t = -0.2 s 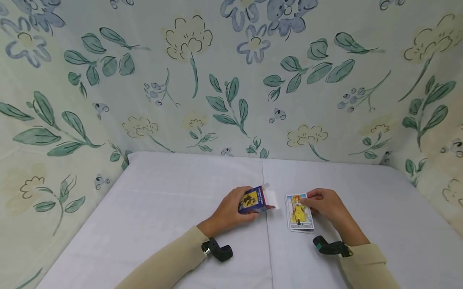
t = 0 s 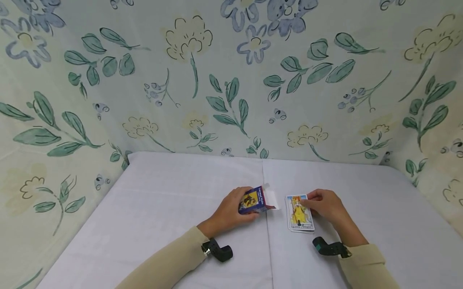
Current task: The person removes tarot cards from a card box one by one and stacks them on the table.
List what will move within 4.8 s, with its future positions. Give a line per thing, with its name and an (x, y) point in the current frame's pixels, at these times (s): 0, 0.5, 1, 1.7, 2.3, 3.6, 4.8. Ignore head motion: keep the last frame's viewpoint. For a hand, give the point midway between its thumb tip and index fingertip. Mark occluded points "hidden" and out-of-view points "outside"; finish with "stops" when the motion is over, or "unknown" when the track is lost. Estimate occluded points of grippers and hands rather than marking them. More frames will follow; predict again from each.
left hand: (259, 202) (260, 202) (260, 202) (260, 202) (259, 202) (260, 202) (252, 196)
right hand: (310, 202) (311, 205) (310, 205) (306, 206) (299, 212) (294, 202) (311, 191)

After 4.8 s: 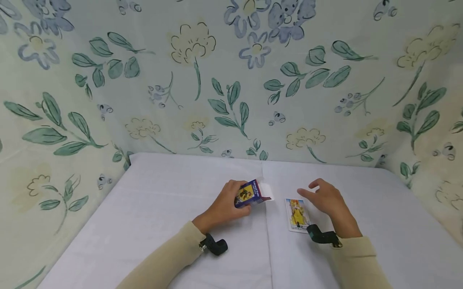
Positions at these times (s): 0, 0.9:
blue tarot card box: (249, 193) (220, 187)
left hand: (252, 195) (223, 188)
right hand: (309, 191) (320, 187)

